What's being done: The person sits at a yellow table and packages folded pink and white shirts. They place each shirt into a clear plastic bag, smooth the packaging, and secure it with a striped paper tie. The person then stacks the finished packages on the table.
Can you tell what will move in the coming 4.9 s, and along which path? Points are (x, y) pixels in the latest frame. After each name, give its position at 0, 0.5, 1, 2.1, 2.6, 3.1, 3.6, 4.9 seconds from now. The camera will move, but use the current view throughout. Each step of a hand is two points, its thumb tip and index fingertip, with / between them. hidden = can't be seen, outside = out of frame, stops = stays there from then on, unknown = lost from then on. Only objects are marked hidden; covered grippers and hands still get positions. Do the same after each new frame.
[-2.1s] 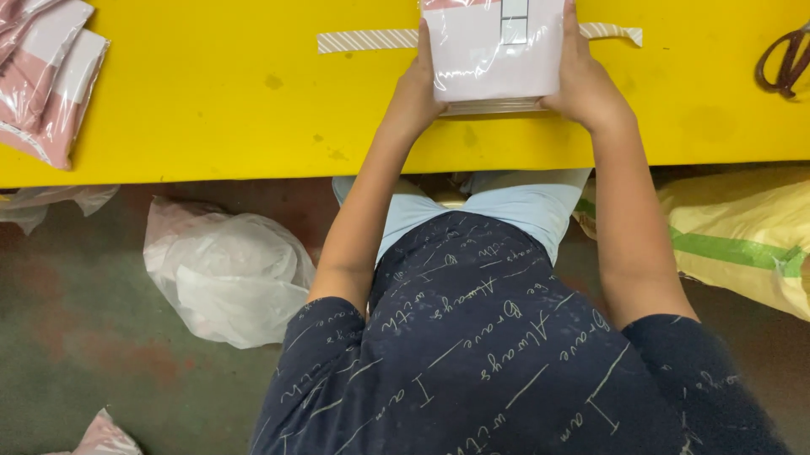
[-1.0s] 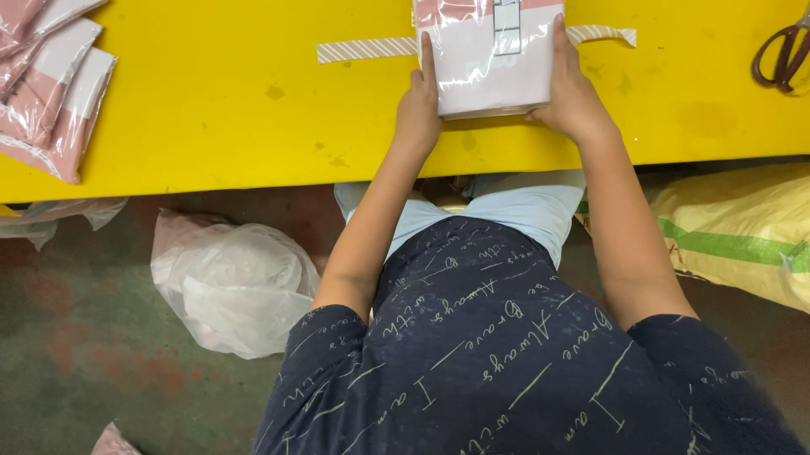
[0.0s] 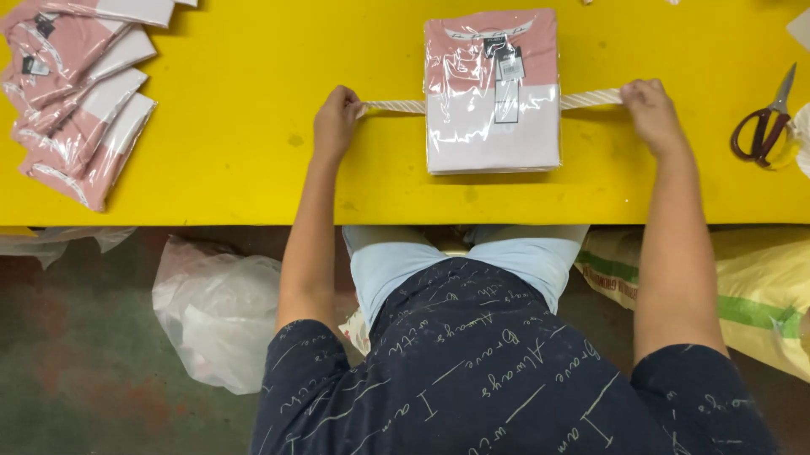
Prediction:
stack of bagged pink and white shirts: (492, 92) (492, 92) (492, 92) (497, 104) (498, 101) (499, 100) (498, 102) (502, 131)
striped paper tie: (411, 107) (408, 93) (517, 85) (505, 94) (503, 102) (511, 88) (517, 97) (506, 133)
left hand: (358, 107)/(354, 105) (390, 75)/(387, 69) (525, 77)/(523, 71) (501, 81)/(504, 76) (493, 95)/(488, 94) (501, 70)/(515, 64) (515, 106)/(507, 96) (499, 135)/(504, 135)
right hand: (625, 86)/(620, 93) (634, 49)/(629, 60) (506, 90)/(511, 86) (512, 99)/(509, 101) (512, 109)/(511, 102) (544, 56)/(539, 84) (533, 58)/(536, 93) (526, 138)/(518, 143)

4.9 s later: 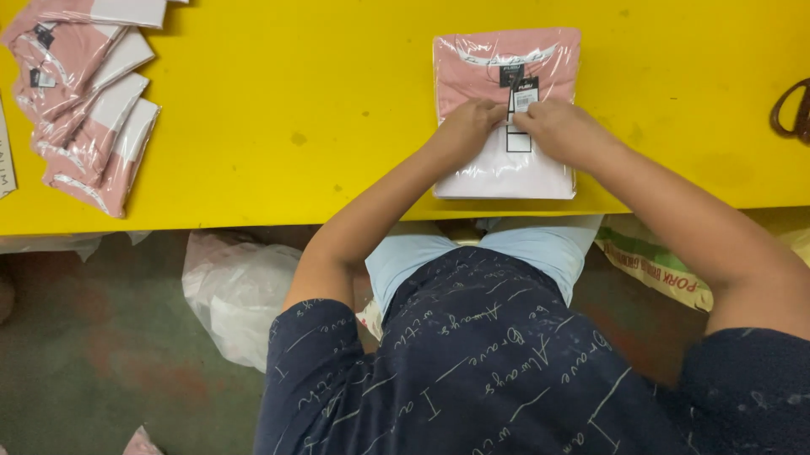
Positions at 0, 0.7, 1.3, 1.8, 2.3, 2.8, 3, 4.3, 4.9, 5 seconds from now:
stack of bagged pink and white shirts: (505, 116) (510, 118) (503, 123) (503, 127) (501, 132) (493, 125) (494, 125) (509, 124) stops
striped paper tie: (510, 118) (505, 128) (500, 117) (515, 113) (515, 110) (504, 110) (503, 113) (530, 132) (522, 134) (522, 133)
left hand: (502, 121)/(508, 121) (502, 122)/(493, 127) (487, 116)/(480, 122) (518, 90)/(508, 107) (509, 126)/(515, 119) (500, 136)/(499, 132) (501, 138)/(499, 133) (512, 126)/(513, 116) (506, 128)/(506, 122) (505, 129)/(506, 122)
right hand: (532, 122)/(524, 127) (506, 135)/(501, 136) (504, 127)/(501, 120) (507, 128)/(509, 119) (503, 123)/(502, 108) (501, 127)/(504, 122) (497, 130)/(503, 126) (521, 133)/(515, 127) (533, 135)/(514, 135) (527, 134)/(511, 136)

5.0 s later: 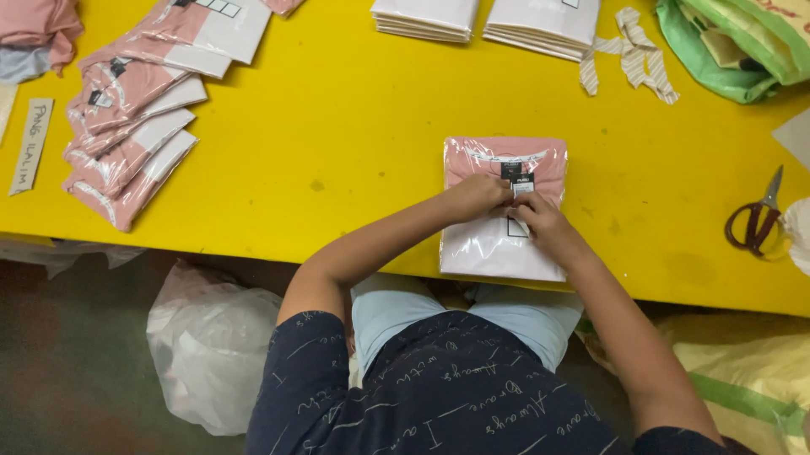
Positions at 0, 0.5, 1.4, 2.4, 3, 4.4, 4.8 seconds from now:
stack of bagged pink and white shirts: (504, 209) (506, 203) (500, 124) (515, 9) stops
striped paper tie: (516, 217) (504, 212) (525, 158) outside hidden hidden hidden
striped paper tie: (601, 48) (601, 48) (601, 48) (609, 51) (522, 208) (427, 167) (429, 182)
left hand: (504, 211)/(505, 204) (497, 203)/(496, 197) (414, 167)/(427, 145) (437, 188)/(434, 167) (488, 234)/(490, 237) (306, 167)/(302, 169) (317, 166)/(307, 163)
right hand: (523, 217)/(509, 216) (515, 229)/(515, 218) (526, 194)/(539, 174) (595, 81)/(602, 85) (597, 187)/(568, 190) (555, 165)/(556, 167) (543, 174)/(543, 167)

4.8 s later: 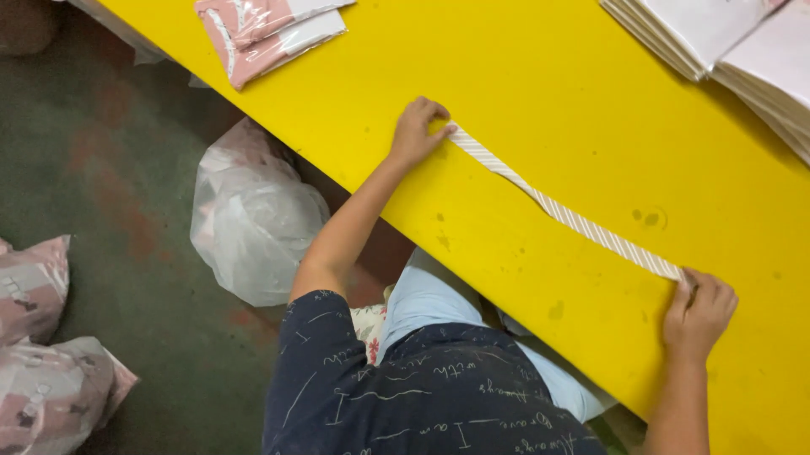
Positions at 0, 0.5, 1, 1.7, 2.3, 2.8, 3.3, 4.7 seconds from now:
striped paper tie: (557, 210) (567, 219) (562, 215) (675, 287) (494, 168) (622, 243) (622, 243) (636, 242)
bagged pink and white shirt: (278, 48) (264, 46) (396, 57) (546, 181) (559, 199) (560, 194) (559, 195) hidden
bagged pink and white shirt: (272, 13) (270, 8) (430, 15) (578, 266) (681, 327) (761, 410) (639, 236) (572, 199)
left hand: (453, 126)/(446, 116) (293, 38)/outside (356, 69)/(389, 31) (493, 199)/(519, 183) (473, 154)/(468, 151) (535, 226)/(547, 183) (528, 200)/(541, 176) (501, 102)/(501, 75)
right hand: (685, 280)/(689, 270) (709, 278)/(719, 268) (701, 277)/(709, 269) (621, 287)/(678, 285) (719, 349)/(736, 336) (797, 420)/(805, 389) (675, 235)/(657, 218) (698, 261)/(693, 253)

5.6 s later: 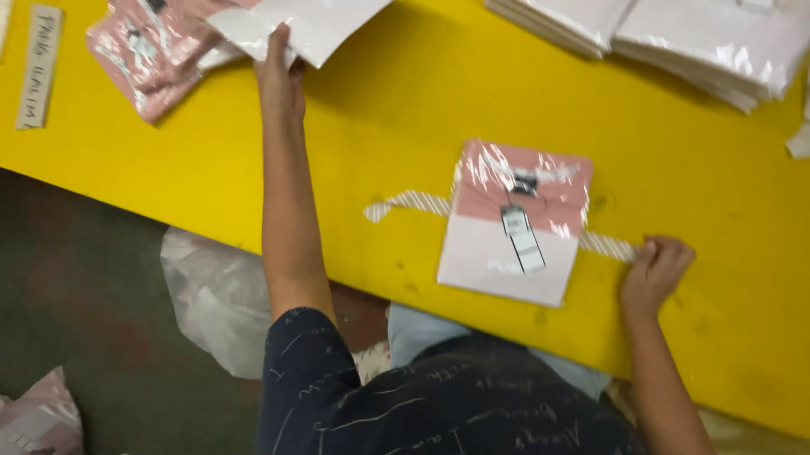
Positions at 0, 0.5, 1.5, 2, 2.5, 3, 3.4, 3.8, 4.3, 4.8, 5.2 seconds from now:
striped paper tie: (595, 243) (418, 216) (418, 216) (418, 216) (417, 207) (436, 198) (433, 195) (423, 190) (411, 184) stops
pair of bagged pink and white shirts: (304, 19) (492, 227) (511, 218) (511, 220) (519, 223) (519, 223) (519, 223) hidden hidden hidden hidden
pair of bagged pink and white shirts: hidden hidden hidden hidden (206, 19) outside outside (483, 189) (521, 220) stops
left hand: (285, 28)/(272, 18) (432, 269)/(417, 249) (458, 278)/(435, 251) (443, 252)/(426, 220) (239, 42)/(217, 39) (158, 9)/outside (164, 3)/(168, 0) (367, 127)/(384, 131) (480, 208)/(463, 168) (473, 218)/(455, 179) (474, 212)/(457, 179)
right hand: (654, 244)/(652, 242) (551, 253)/(564, 227) (545, 235)/(583, 212) (603, 224)/(620, 209) (632, 242)/(636, 233) (644, 226)/(645, 219) (634, 229)/(636, 221) (650, 222)/(610, 192) (596, 222)/(612, 192) (580, 209)/(599, 183) (573, 216)/(599, 190)

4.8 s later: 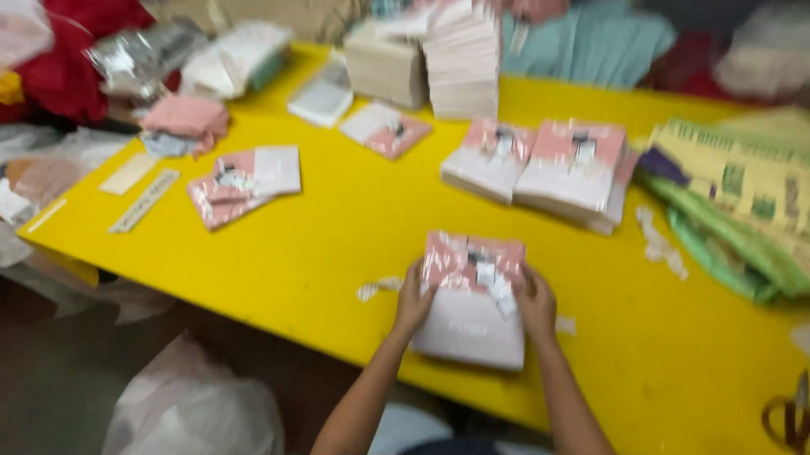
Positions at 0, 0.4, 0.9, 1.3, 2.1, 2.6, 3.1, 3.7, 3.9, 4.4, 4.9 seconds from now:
left hand: (435, 286)/(421, 259) (436, 283)/(423, 260) (451, 277)/(438, 244) (472, 294)/(466, 263) (439, 352)/(430, 291) (434, 346)/(432, 292) (431, 342)/(418, 287) (429, 349)/(416, 290) (430, 350)/(420, 288) (430, 345)/(429, 289) (427, 341)/(431, 282)
right hand: (513, 282)/(522, 266) (511, 292)/(523, 270) (505, 275)/(518, 253) (474, 287)/(481, 261) (486, 367)/(509, 307) (505, 359)/(513, 308) (500, 355)/(519, 304) (495, 365)/(516, 308) (504, 370)/(514, 309) (501, 367)/(513, 310) (501, 359)/(523, 301)

